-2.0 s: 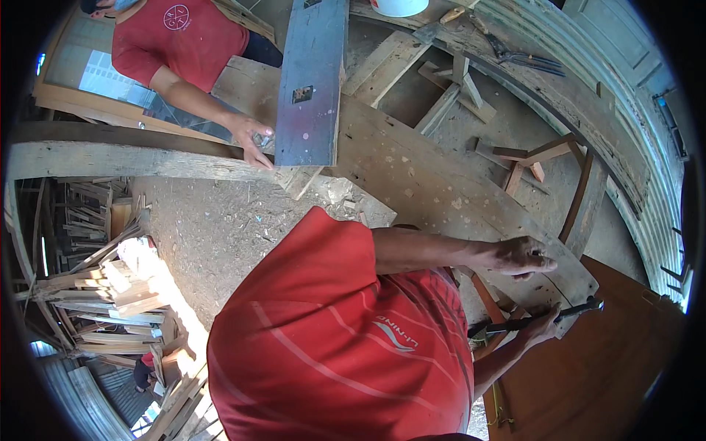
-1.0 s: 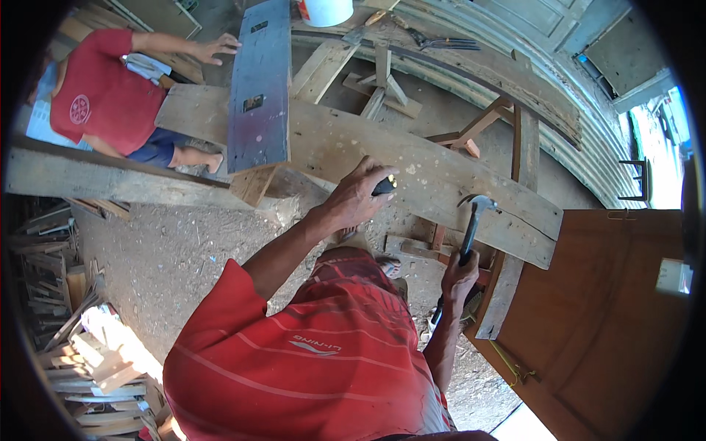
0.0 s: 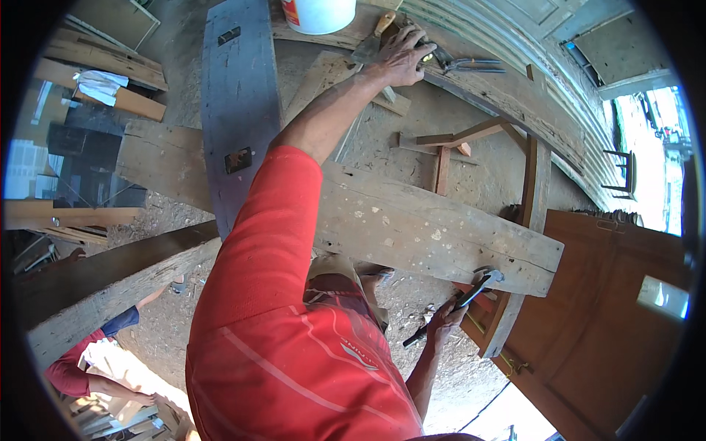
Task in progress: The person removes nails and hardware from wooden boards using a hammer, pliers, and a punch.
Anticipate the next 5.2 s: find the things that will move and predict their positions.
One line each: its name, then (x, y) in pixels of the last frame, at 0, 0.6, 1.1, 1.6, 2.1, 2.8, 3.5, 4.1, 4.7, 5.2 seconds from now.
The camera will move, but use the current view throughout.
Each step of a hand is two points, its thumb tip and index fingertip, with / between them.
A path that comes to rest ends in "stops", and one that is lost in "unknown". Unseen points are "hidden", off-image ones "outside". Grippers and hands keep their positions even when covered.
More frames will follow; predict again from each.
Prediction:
claw hammer: (458, 305) (460, 301) (462, 302) (470, 333) (479, 381) (480, 358) (519, 405) (500, 386) (481, 353) (487, 365)
blue painted wooden board: (240, 105) (240, 105) (258, 112) (369, 209) (440, 282) stops
black and yellow handled punch: (432, 52) (418, 42) (418, 42) (418, 42) (418, 42) hidden hidden hidden hidden hidden
left hand: (420, 71)/(433, 44) (211, 70)/(189, 64) (225, 80)/(228, 81) (299, 193)/(305, 178) (411, 299)/(414, 287) (429, 307)/(431, 295) (431, 307)/(431, 296) (432, 308)/(433, 297) (435, 305)/(437, 296) (437, 305)/(437, 295)
right hand: (454, 299)/(453, 303) (457, 296)/(456, 299) (456, 297)/(456, 299) (470, 326)/(462, 330) (476, 378)/(471, 376) (470, 369)/(477, 362) (498, 405)/(499, 391) (485, 381)/(488, 376) (477, 352)/(480, 352) (480, 372)/(487, 372)

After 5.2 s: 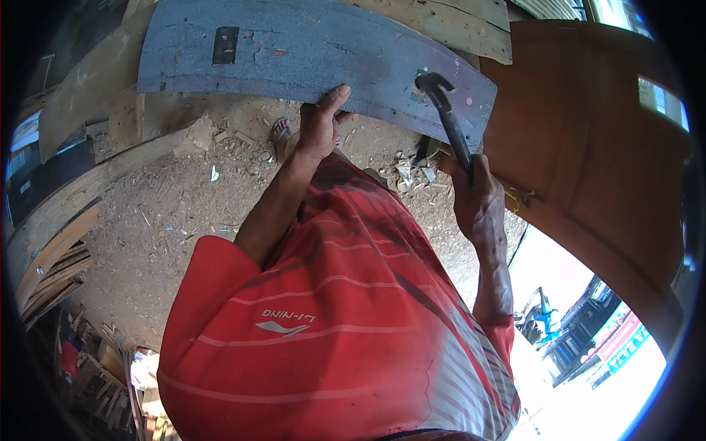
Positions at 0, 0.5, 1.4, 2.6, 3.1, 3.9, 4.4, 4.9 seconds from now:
claw hammer: (460, 149) (474, 155) (446, 158) (411, 148) (323, 134) (307, 119) (311, 129) (366, 215)
blue painted wooden board: (325, 53) (324, 53) (325, 57) (321, 50) (306, 62) (304, 64) (309, 58) (313, 58)
left hand: (343, 85)/(342, 77) (345, 86)/(344, 77) (341, 91)/(341, 83) (209, 83)/(223, 74) (176, 96)/(185, 84) (176, 94)/(181, 84) stops
right hand: (452, 163)/(467, 163) (467, 158)/(468, 169) (444, 161)/(448, 167) (395, 154)/(400, 162) (293, 157)/(310, 144) (278, 140)/(298, 145) (279, 139)/(296, 139) (280, 198)/(306, 180)

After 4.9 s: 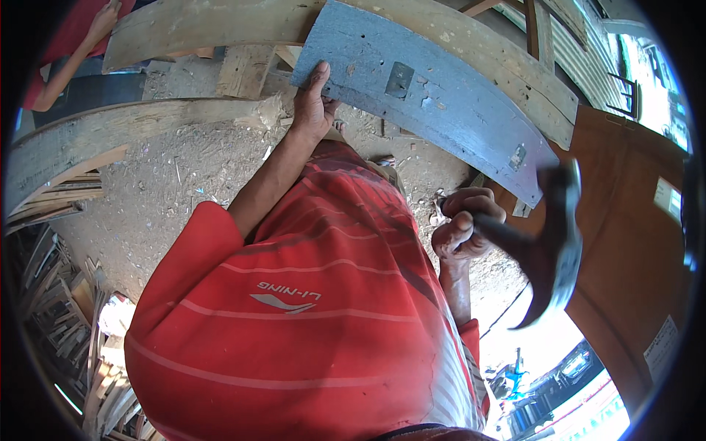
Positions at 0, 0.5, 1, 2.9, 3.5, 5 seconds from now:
claw hammer: (502, 235) (501, 238) (477, 202) (444, 202) (489, 255) (622, 141)
blue painted wooden board: (452, 103) (458, 104) (457, 109) (449, 115) (473, 45) (441, 60)
left hand: (326, 67)/(325, 61) (328, 65)/(327, 60) (328, 66)/(327, 59) (385, 147)/(422, 120) (472, 36)/(486, 10) (517, 53)/(505, 28)
right hand: (452, 207)/(454, 199) (470, 206)/(462, 191) (447, 185)/(442, 179) (432, 199)/(422, 208) (482, 259)/(500, 252) (647, 129)/(643, 134)

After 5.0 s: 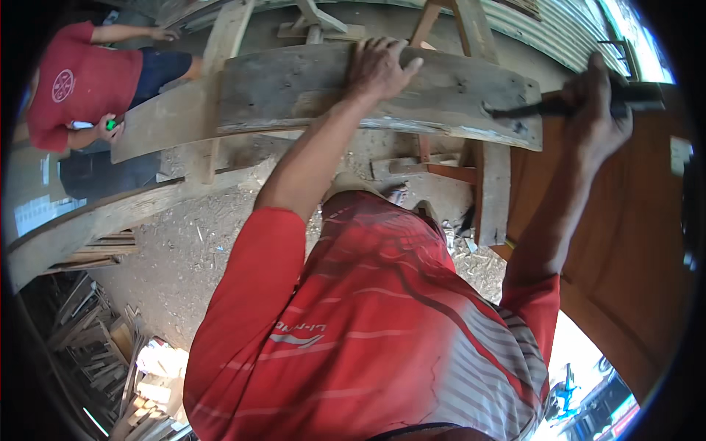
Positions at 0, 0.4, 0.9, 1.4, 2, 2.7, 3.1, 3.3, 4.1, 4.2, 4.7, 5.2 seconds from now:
claw hammer: (563, 105) (517, 53) (484, 53) (575, 108) (536, 63) (552, 107) (506, 94) (409, 46) (280, 14) (254, 8) (324, 11) (216, 44)
blue painted wooden board: (386, 94) (383, 96) (373, 100) (372, 88) (375, 95) (376, 95) (376, 95) (376, 95) (367, 93) (365, 92) (325, 89) (300, 92)
left hand: (421, 61)/(404, 38) (409, 62)/(391, 41) (406, 63)/(389, 43) (428, 66)/(424, 42) (406, 44)/(381, 10) (428, 79)/(424, 49) (405, 105)/(406, 106) (287, 28)/(293, 28) (280, 45)/(279, 52) (278, 47)/(277, 53) (297, 71)/(302, 63) (257, 66)/(258, 63)
right hand: (595, 62)/(592, 75) outside/(529, 14) outside (624, 102)/(618, 111) (529, 24)/(534, 47) (618, 97)/(608, 117) (567, 50)/(561, 72) outside/(443, 1) outside outside outside (198, 26)/(210, 35)

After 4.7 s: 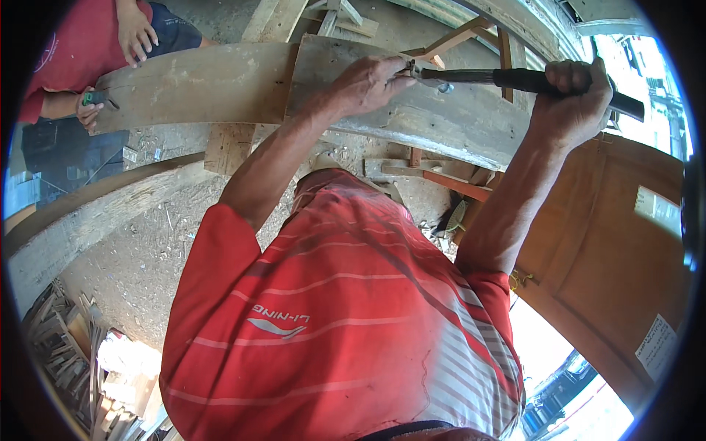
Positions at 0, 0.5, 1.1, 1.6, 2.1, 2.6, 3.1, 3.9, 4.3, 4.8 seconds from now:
claw hammer: (518, 79) (432, 42) (456, 72) (540, 150) (549, 189) (515, 198) (508, 200) (503, 198) (508, 166) (504, 149)
blue painted wooden board: (430, 110) (408, 104) (411, 105) (455, 114) (476, 121) (424, 107) (412, 107) (379, 116) (376, 72) (370, 51)
left hand: (410, 82)/(409, 72) (355, 53)/(349, 48) (352, 59)/(350, 52) (410, 108)/(416, 99) (230, 82)/(226, 82) (243, 119)/(251, 113) (231, 102)/(241, 98) (137, 134)/(149, 125) (129, 77)/(141, 67) (141, 35)/(155, 21)
right hand: (596, 65)/(587, 82) (413, 1)/(423, 23) (520, 40)/(513, 56) (597, 151)/(583, 167) (573, 156)/(562, 157) (542, 165)/(537, 173) (533, 164)/(528, 171) (526, 169)/(519, 161) (537, 140)/(531, 134) (531, 108)/(528, 106)

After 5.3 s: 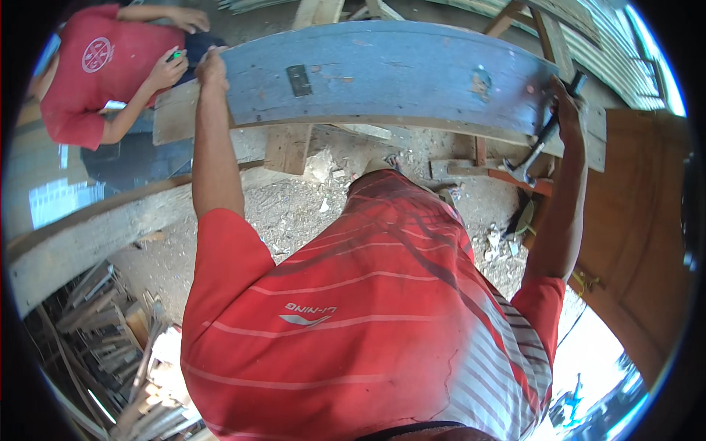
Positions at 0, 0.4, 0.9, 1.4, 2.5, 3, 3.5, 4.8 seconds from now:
claw hammer: (549, 130) (534, 142) (531, 145) (469, 139) (532, 217) (506, 191) (453, 171) (466, 208)
blue painted wooden board: (386, 75) (380, 67) (379, 73) (305, 89) (298, 88) (298, 87) (299, 89) (233, 7)
left hand: (196, 60)/(208, 59) (236, 56)/(234, 58) (211, 68)/(220, 67) (180, 89)/(184, 88) (419, 121)/(422, 136) (363, 116)/(371, 124) (363, 122)/(377, 130) (223, 31)/(236, 32)
right hand: (544, 68)/(542, 78) (530, 90)/(534, 104) (534, 98)/(532, 101) (450, 110)/(455, 112) (528, 192)/(525, 190) (490, 166)/(493, 148) (443, 136)/(451, 124) (467, 179)/(470, 178)

